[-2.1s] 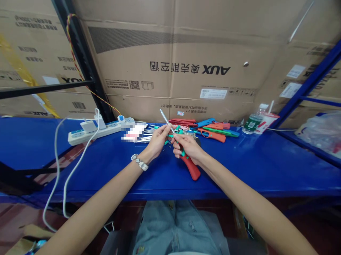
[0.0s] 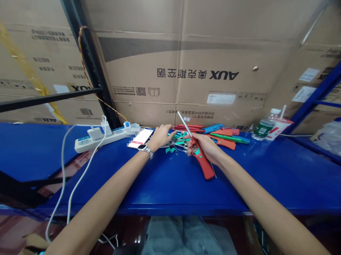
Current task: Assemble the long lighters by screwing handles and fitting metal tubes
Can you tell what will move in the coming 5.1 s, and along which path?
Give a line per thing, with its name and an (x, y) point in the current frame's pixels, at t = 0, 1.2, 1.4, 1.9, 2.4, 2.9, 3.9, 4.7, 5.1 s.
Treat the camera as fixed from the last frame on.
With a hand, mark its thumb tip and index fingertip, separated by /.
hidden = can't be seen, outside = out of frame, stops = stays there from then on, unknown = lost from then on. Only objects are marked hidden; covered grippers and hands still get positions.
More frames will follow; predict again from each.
red long lighter: (201, 158) (186, 137) (186, 139) (185, 138) (187, 142) (187, 140) (182, 138) stops
left hand: (178, 133)/(176, 129) (183, 130)/(182, 131) (183, 131)/(182, 132) (181, 130)/(182, 132) (178, 129)/(179, 131) (176, 129)/(178, 130) (170, 126)/(172, 128) stops
right hand: (190, 134)/(186, 136) (183, 134)/(182, 142) (183, 135)/(182, 143) (180, 136)/(179, 140) (185, 128)/(185, 138) (180, 126)/(177, 129) (180, 129)/(177, 129) (178, 133)/(177, 127) (183, 129)/(177, 127)

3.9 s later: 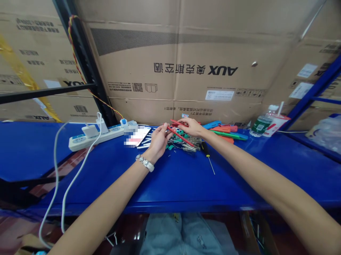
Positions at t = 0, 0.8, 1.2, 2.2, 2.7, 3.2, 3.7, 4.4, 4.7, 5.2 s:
red long lighter: (180, 135) (180, 135) (179, 135) (180, 136) (188, 129) (189, 117) (188, 120) (185, 122) hidden hidden
blue long lighter: hidden hidden hidden hidden hidden hidden hidden (183, 128) (183, 123) (184, 120)
small teal collar: hidden hidden hidden hidden hidden hidden hidden (175, 126) (176, 120) (175, 118)
left hand: (167, 123)/(170, 125) (168, 122)/(169, 125) (168, 122)/(169, 125) (169, 122)/(170, 125) (183, 121)/(183, 122) (173, 123)/(173, 123) (170, 130)/(172, 129) (170, 124)/(171, 125) (169, 118)/(171, 119) (168, 117)/(169, 118)
right hand: (177, 126)/(175, 126) (176, 130)/(174, 124) (181, 126)/(175, 124) (179, 122)/(177, 126) (185, 133)/(179, 126) (191, 120)/(188, 117) (189, 122)/(183, 119) (189, 131)/(189, 130) (187, 128)/(187, 127) (189, 123)/(187, 121)

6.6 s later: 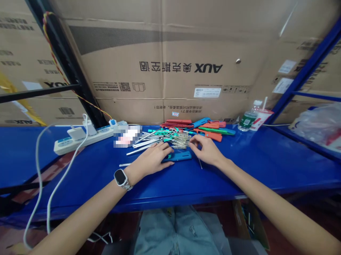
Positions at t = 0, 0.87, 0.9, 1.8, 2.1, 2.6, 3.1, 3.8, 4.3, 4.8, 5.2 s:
blue long lighter: (176, 157) (170, 156) (170, 157) (173, 157) (171, 156) (170, 157) (165, 159) stops
black and yellow screwdriver: (199, 159) (183, 129) (183, 131) (185, 134) (184, 134) (183, 134) (178, 133) (182, 133) stops
left hand: (175, 163)/(174, 154) (178, 160)/(177, 156) (178, 160)/(176, 156) (179, 161)/(177, 155) (179, 161)/(178, 155) (179, 161)/(177, 155) (179, 145)/(179, 138) (187, 126)/(189, 125) (189, 126)/(186, 126) (190, 126)/(183, 125) (187, 125)/(185, 124)
right hand: (189, 145)/(190, 146) (176, 134)/(182, 132) (176, 134)/(182, 133) (173, 139)/(181, 138) (176, 140)/(181, 141) (172, 138)/(182, 138) (175, 140)/(174, 143) (176, 141)/(177, 142) (175, 142)/(175, 142) (174, 140)/(176, 139) (175, 141)/(178, 139)

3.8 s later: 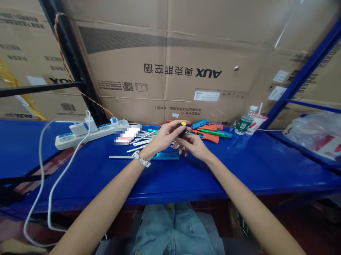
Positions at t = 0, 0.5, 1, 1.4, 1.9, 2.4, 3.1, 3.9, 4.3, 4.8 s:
left hand: (187, 126)/(188, 126) (189, 127)/(185, 127) (190, 126)/(183, 126) (187, 126)/(185, 124) (190, 129)/(183, 127) (191, 128)/(183, 124) (187, 125)/(187, 125) (184, 123)/(184, 122) (184, 123)/(184, 119) (185, 127)/(186, 122)

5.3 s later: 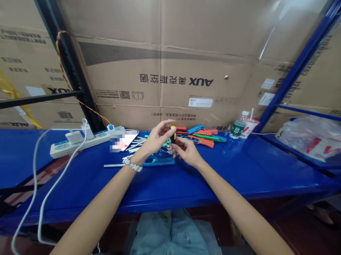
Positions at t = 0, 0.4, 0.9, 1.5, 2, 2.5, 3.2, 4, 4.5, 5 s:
blue long lighter: (159, 161) (159, 161) (165, 161) (167, 160) (167, 142) (171, 159) (172, 161) (180, 146) (172, 145) (175, 163)
black and yellow screwdriver: (173, 137) (177, 137) (190, 148) (192, 158) (187, 161) stops
small teal collar: hidden hidden hidden hidden hidden (174, 174) (177, 176) (176, 152) (159, 135) (157, 131)
left hand: (177, 131)/(175, 128) (175, 128)/(173, 130) (176, 158)/(174, 159) (176, 155)/(174, 157) (177, 132)/(175, 135) (168, 138)/(166, 143) (168, 139)/(165, 145) (166, 147)/(165, 146) (158, 128)/(156, 137) (162, 130)/(161, 139)
right hand: (169, 145)/(172, 147) (171, 142)/(172, 142) (185, 145)/(192, 152) (183, 148)/(188, 149) (174, 132)/(173, 138) (168, 132)/(169, 140) (167, 136)/(166, 140) (190, 125)/(186, 130) (174, 138)/(174, 145) (162, 143)/(163, 150)

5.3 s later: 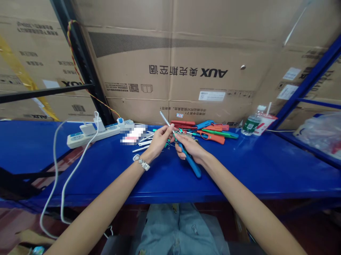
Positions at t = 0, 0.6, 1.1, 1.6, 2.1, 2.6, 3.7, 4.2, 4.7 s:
blue long lighter: (189, 158) (191, 157) (187, 159) (195, 156) (193, 144) (180, 130) stops
small teal collar: (165, 122) (163, 117) (159, 118) hidden hidden hidden hidden hidden hidden
left hand: (177, 126)/(175, 134) (161, 111)/(164, 117) (161, 114)/(159, 118) (161, 113)/(159, 120) (171, 119)/(169, 127) (173, 122)/(172, 126) (170, 122)/(169, 125) (168, 121)/(167, 127) (164, 118)/(163, 125)
right hand: (173, 133)/(172, 140) (174, 134)/(175, 142) (171, 135)/(174, 142) (180, 132)/(181, 139) (180, 127)/(177, 130) (172, 130)/(168, 128) (176, 126)/(175, 126) (175, 121)/(174, 128) (173, 128)/(170, 126)

